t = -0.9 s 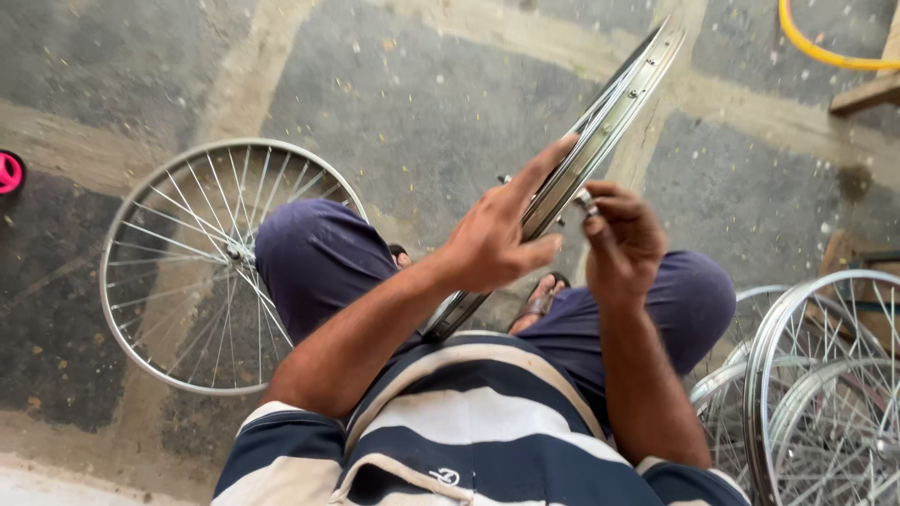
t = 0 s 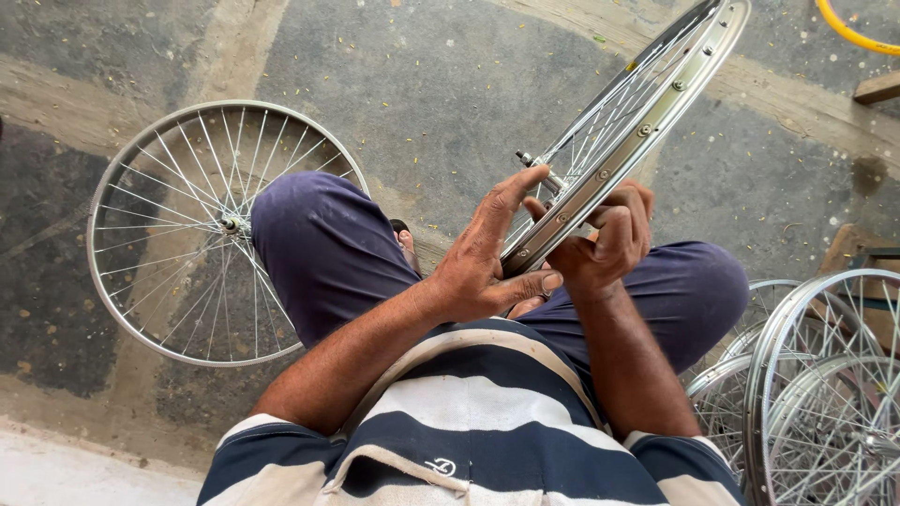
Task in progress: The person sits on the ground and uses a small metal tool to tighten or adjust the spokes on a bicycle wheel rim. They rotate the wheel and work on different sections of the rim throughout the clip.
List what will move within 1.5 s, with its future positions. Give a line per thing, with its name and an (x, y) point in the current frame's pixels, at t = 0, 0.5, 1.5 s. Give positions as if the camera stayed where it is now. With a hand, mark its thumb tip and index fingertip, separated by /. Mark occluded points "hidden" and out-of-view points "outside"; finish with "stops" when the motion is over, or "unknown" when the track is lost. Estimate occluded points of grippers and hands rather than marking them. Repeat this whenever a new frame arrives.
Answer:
right hand: (527, 204)/(583, 209) (568, 229)/(553, 191) (568, 240)/(558, 187)

